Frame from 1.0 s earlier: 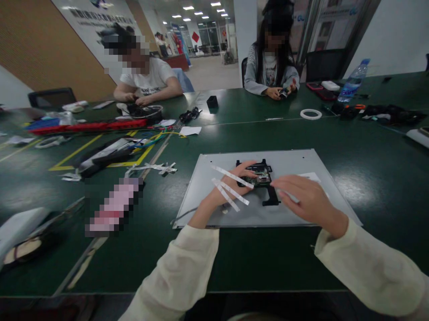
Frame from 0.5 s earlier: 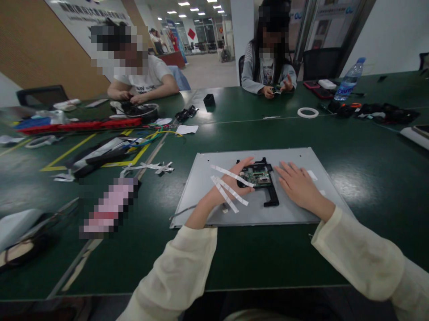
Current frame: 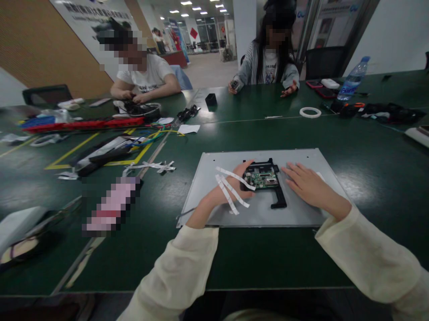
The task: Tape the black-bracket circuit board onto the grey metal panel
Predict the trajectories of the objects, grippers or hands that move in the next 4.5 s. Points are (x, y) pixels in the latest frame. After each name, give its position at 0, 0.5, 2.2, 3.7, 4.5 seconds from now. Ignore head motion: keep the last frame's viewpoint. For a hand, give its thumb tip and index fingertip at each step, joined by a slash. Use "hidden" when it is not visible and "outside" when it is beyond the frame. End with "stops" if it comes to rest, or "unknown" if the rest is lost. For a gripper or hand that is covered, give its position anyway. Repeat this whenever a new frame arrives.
white tape strip: (236, 177) (236, 177) (186, 182) (241, 174) (247, 175)
white tape strip: (235, 192) (237, 192) (186, 201) (237, 186) (246, 193)
white tape strip: (227, 194) (230, 195) (172, 202) (231, 188) (237, 194)
left hand: (254, 195)/(254, 161) (255, 193)/(255, 162) (209, 201)/(211, 180) (259, 195)/(256, 157) (270, 195)/(268, 154)
right hand: (288, 181)/(282, 169) (274, 189)/(269, 174) (277, 185)/(272, 172) (280, 190)/(275, 172) (283, 174)/(275, 170)

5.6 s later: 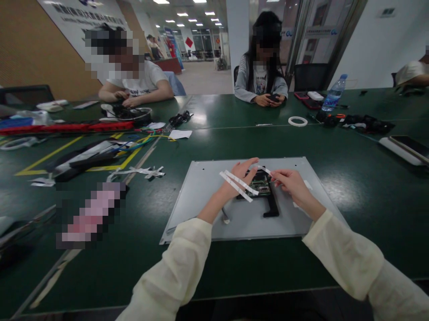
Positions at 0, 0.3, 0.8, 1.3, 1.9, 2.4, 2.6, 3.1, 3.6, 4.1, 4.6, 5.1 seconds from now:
left hand: (257, 168)/(260, 160) (256, 169)/(260, 165) (258, 172)/(262, 170) (256, 172)/(260, 168) (255, 174)/(252, 157) (253, 176)/(259, 170) (252, 176)/(259, 169) (250, 175)/(260, 169) (250, 176)/(261, 169) (250, 175)/(260, 170) (252, 175)/(258, 166) (253, 168)/(257, 155)
right hand: (271, 174)/(270, 177) (270, 175)/(270, 179) (271, 178)/(271, 181) (273, 178)/(272, 175) (272, 171)/(272, 169) (272, 178)/(271, 175) (273, 179)/(271, 176) (273, 179)/(272, 176) (274, 180)/(274, 177) (276, 182)/(277, 180) (278, 180)/(275, 179) (263, 183)/(261, 186)

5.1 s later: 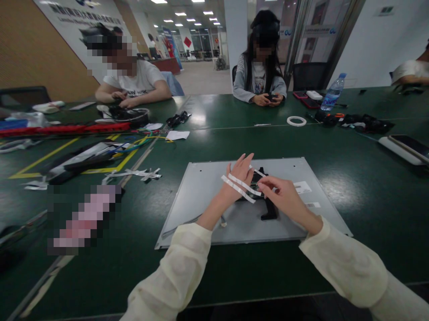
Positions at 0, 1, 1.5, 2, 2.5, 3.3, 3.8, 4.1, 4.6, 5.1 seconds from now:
white tape strip: (244, 185) (269, 206) (273, 204) (272, 204) stops
white tape strip: (238, 189) (231, 212) (243, 220) (248, 221) (225, 202) (231, 177) (225, 189) (223, 188) (226, 181) (224, 185)
left hand: (251, 170)/(255, 157) (260, 198)/(267, 198) (264, 204)/(266, 209) (265, 205)/(263, 208) (250, 186)/(250, 192) (223, 184)/(224, 183) (216, 198)/(220, 190) (214, 196)/(221, 185) (218, 190)/(221, 181) (216, 195)/(220, 190)
right hand: (261, 186)/(258, 188) (284, 203)/(286, 207) (281, 200)/(284, 206) (281, 200)/(289, 200) (265, 212)/(253, 203) (248, 193)/(243, 190) (233, 201)/(230, 199) (230, 206)/(226, 201) (235, 195)/(229, 187) (231, 200)/(226, 193)

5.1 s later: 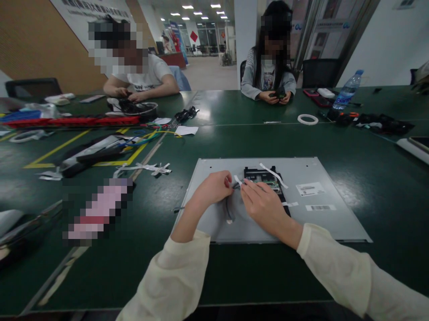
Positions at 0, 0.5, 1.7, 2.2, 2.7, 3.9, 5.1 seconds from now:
grey metal panel: (262, 197) (262, 197) (262, 197) (262, 197) (262, 197) (315, 183) (371, 182)
circuit board in black bracket: (263, 185) (263, 185) (263, 185) (263, 185) (263, 185) (305, 171) (363, 169)
white tape strip: (274, 174) (274, 174) (274, 174) (274, 174) (274, 174) (319, 165) (380, 168)
white tape strip: (288, 204) (288, 204) (288, 204) (288, 204) (288, 204) (312, 189) hidden
white tape strip: (238, 181) (237, 180) (238, 179) (239, 184) (239, 185) (282, 160) (342, 156)
left hand: (229, 191)/(233, 186) (226, 190)/(230, 188) (238, 178)/(237, 173) (237, 177)/(239, 177) (237, 176)/(236, 168) (227, 166)/(226, 157) (231, 171)/(231, 161)
right hand: (246, 197)/(240, 190) (243, 199)/(239, 194) (242, 201)/(237, 196) (242, 203)/(237, 199) (239, 215)/(240, 217) (261, 185)/(261, 171) (313, 167)/(321, 155)

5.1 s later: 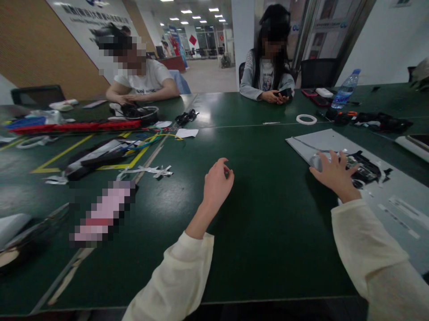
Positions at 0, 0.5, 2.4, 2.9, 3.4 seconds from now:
grey metal panel: (369, 180) (379, 178) (378, 169) stops
circuit board in black bracket: (361, 168) (369, 165) (380, 156) (371, 158) hidden
white tape strip: (377, 166) (383, 165) (399, 157) (395, 158) hidden
white tape strip: (339, 155) (348, 152) (356, 147) stops
left hand: (231, 172)/(230, 162) (232, 173)/(231, 162) (236, 176)/(235, 165) (238, 178)/(238, 167) (237, 178)/(238, 167)
right hand: (312, 166)/(319, 155) (323, 162)/(334, 154) unknown

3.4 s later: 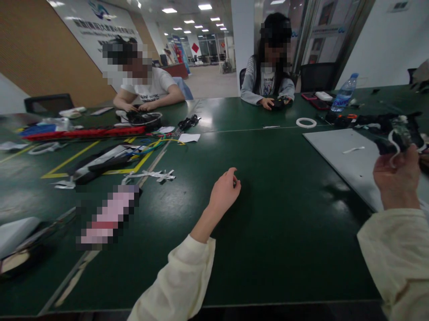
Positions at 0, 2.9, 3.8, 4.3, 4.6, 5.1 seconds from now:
grey metal panel: (379, 174) (379, 174) (379, 174) (379, 174) (372, 170) (371, 168)
circuit board in black bracket: hidden (253, 195) (252, 197) (256, 195) (258, 194) (256, 184)
white tape strip: hidden (261, 180) (261, 183) (263, 181) (265, 179) (265, 167)
white tape strip: hidden (275, 211) (266, 215) (274, 211) (276, 211) (286, 202)
white tape strip: (353, 150) (341, 129) (215, 195) (224, 193) (224, 191) (211, 185)
left hand: (239, 181)/(239, 171) (241, 183)/(240, 176) (240, 188)/(239, 176) (248, 184)/(241, 174) (250, 187)/(242, 174) (244, 180)/(239, 169)

